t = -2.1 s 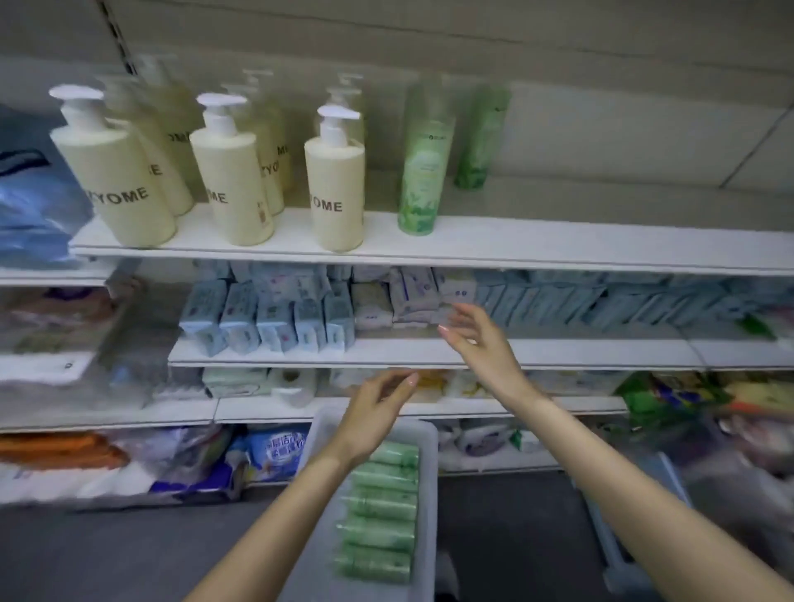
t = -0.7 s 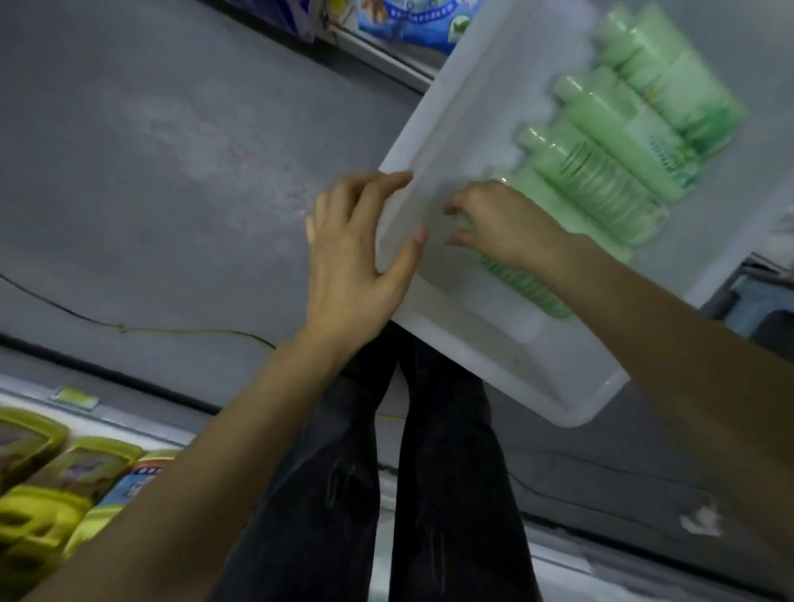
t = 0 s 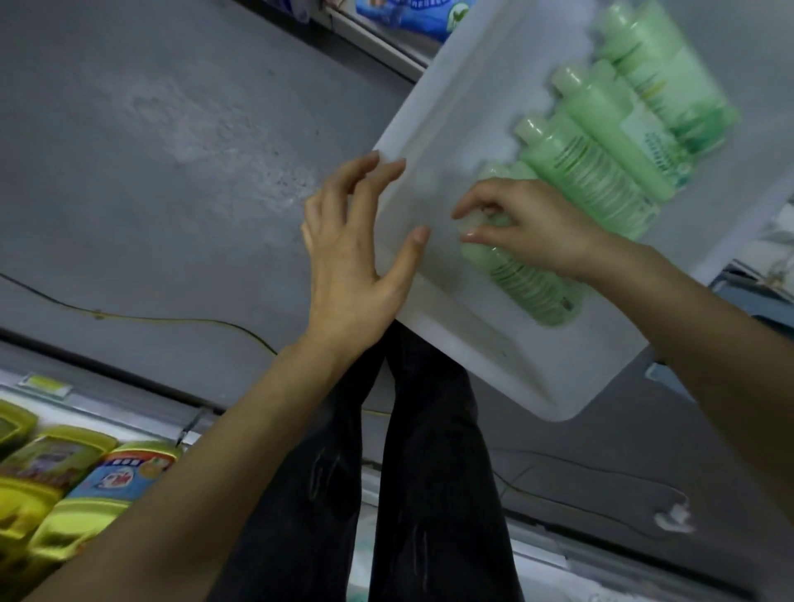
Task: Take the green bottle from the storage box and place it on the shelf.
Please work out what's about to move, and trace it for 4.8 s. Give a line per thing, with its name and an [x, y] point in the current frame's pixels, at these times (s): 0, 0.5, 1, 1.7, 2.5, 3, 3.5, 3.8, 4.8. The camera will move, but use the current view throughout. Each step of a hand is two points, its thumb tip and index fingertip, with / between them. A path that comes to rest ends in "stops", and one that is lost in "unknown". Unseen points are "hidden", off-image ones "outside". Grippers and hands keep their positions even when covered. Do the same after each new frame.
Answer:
green bottle: [524, 276] [552, 304] hidden hidden hidden hidden hidden hidden hidden
left hand: [424, 218]/[399, 164] [451, 244]/[432, 193] unknown
right hand: [458, 234]/[453, 212] [531, 189]/[526, 156] unknown

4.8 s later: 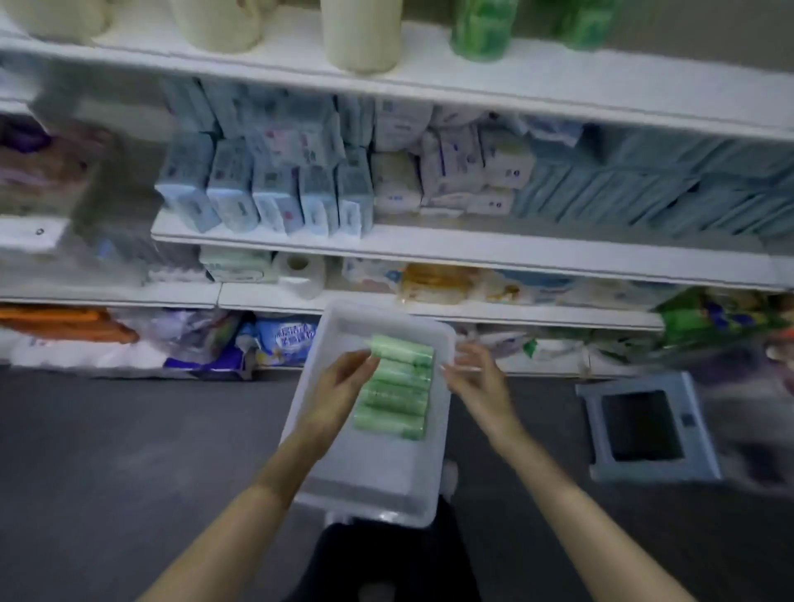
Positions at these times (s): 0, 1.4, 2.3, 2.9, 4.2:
green bottle: [388, 422] [369, 437] [388, 406] [549, 286] [651, 8]
left hand: [375, 362]/[378, 356] [335, 419]/[331, 415] [371, 369]/[342, 362] [658, 133]/[627, 30] [669, 7]/outside
right hand: [440, 370]/[452, 351] [384, 443]/[393, 441] [417, 412]/[435, 410] [585, 361]/[526, 325] [597, 88]/[653, 38]

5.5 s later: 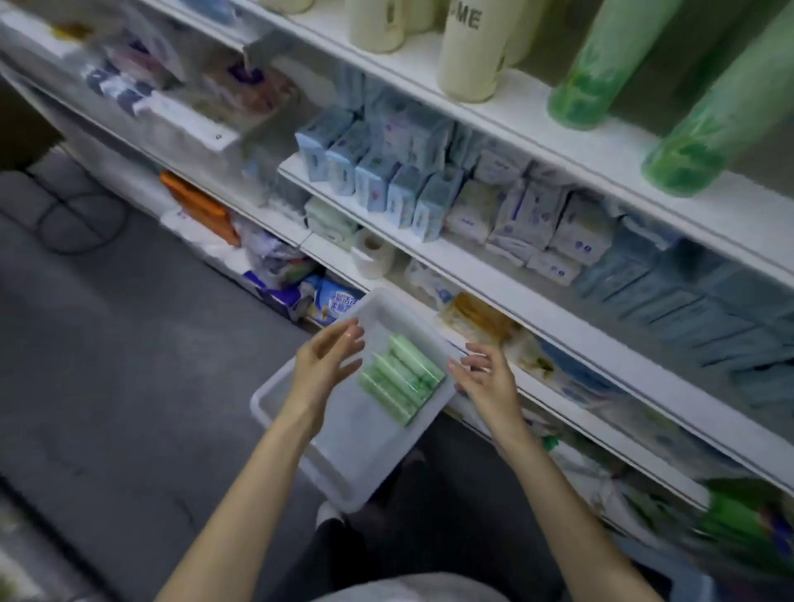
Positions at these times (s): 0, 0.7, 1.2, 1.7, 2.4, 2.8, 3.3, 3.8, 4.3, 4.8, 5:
green bottle: [387, 393] [387, 393] [382, 400] [379, 401] [372, 406] [359, 412] [444, 386] outside outside outside outside
left hand: [353, 333]/[358, 324] [308, 449]/[283, 468] [313, 444]/[283, 468] [313, 445]/[284, 468] [313, 450]/[290, 463] [332, 432]/[313, 425] [434, 414]/[436, 403] outside outside outside outside
right hand: [446, 367]/[462, 349] [368, 381]/[364, 370] [351, 386]/[344, 372] [358, 404]/[345, 380] [351, 405]/[341, 381] [344, 391]/[341, 364] [439, 361]/[446, 305] outside outside outside outside

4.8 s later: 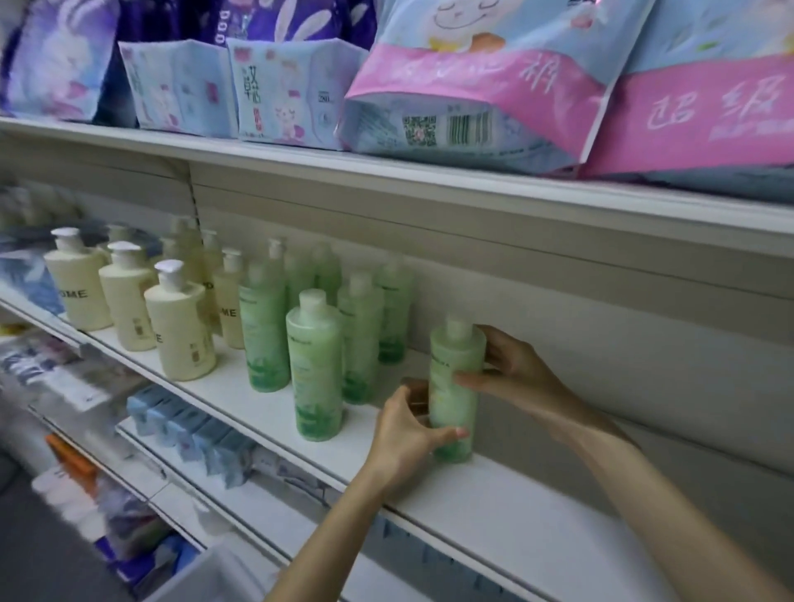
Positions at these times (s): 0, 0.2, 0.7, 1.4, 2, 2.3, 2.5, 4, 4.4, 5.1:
green bottle: [454, 389] [459, 373] [463, 339] stops
left hand: [467, 432]/[437, 392] [472, 420]/[444, 382] [486, 377]/[460, 353] [464, 383]/[444, 361] [321, 485]/[324, 464] [99, 593]/[112, 579] outside outside outside outside
right hand: [453, 379]/[450, 336] [451, 370]/[459, 326] [456, 342]/[466, 315] [489, 356]/[495, 345] [371, 454]/[360, 443] [192, 558]/[187, 555] outside outside outside outside

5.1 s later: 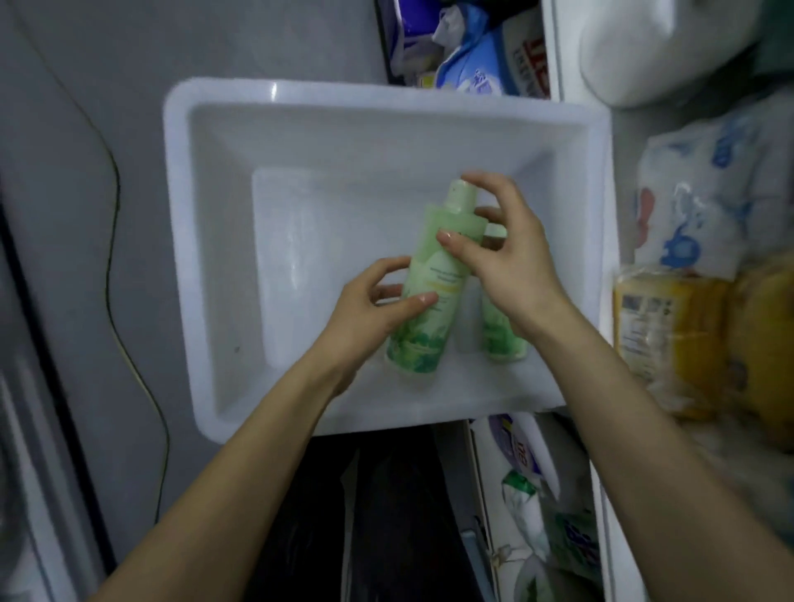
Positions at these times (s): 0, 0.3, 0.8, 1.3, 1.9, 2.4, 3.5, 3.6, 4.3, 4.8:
green bottle: [434, 283] [529, 224] hidden hidden hidden hidden hidden hidden hidden hidden
green bottle: [502, 317] [502, 317] [502, 317] [502, 317] [502, 317] [502, 317] [502, 317] [502, 317] [502, 317] [508, 281]
left hand: [432, 292]/[424, 260] [505, 255]/[503, 172] unknown
right hand: [436, 229]/[458, 176] [567, 87]/outside unknown

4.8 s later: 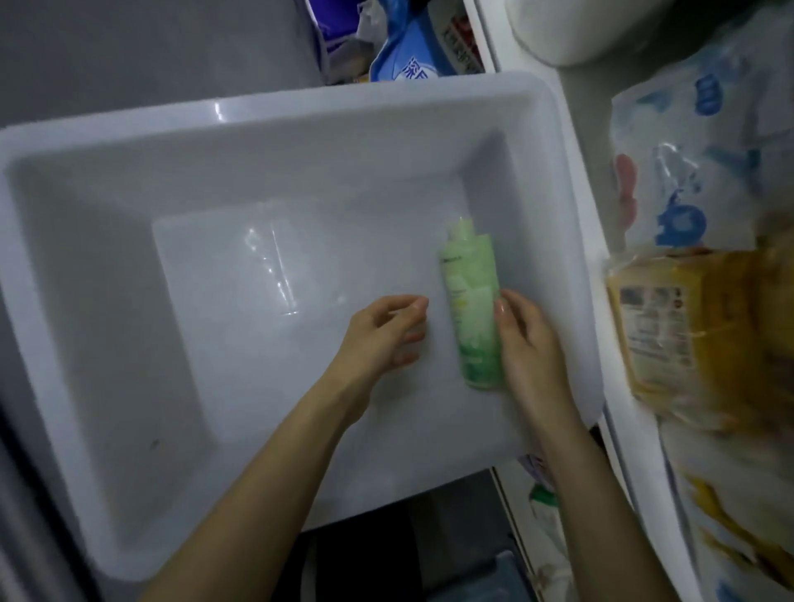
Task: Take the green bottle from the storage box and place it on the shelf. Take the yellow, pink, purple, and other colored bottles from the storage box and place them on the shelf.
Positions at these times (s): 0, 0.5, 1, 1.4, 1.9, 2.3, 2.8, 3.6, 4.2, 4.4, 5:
green bottle: [474, 304] [432, 317] [400, 327] [367, 324] hidden hidden hidden hidden hidden hidden hidden
left hand: [423, 299]/[423, 300] [407, 305]/[410, 304] [393, 318]/[392, 309] [370, 314]/[384, 306] unknown
right hand: [503, 298]/[499, 281] [457, 308]/[434, 315] [419, 326]/[408, 322] [393, 320]/[395, 303] unknown

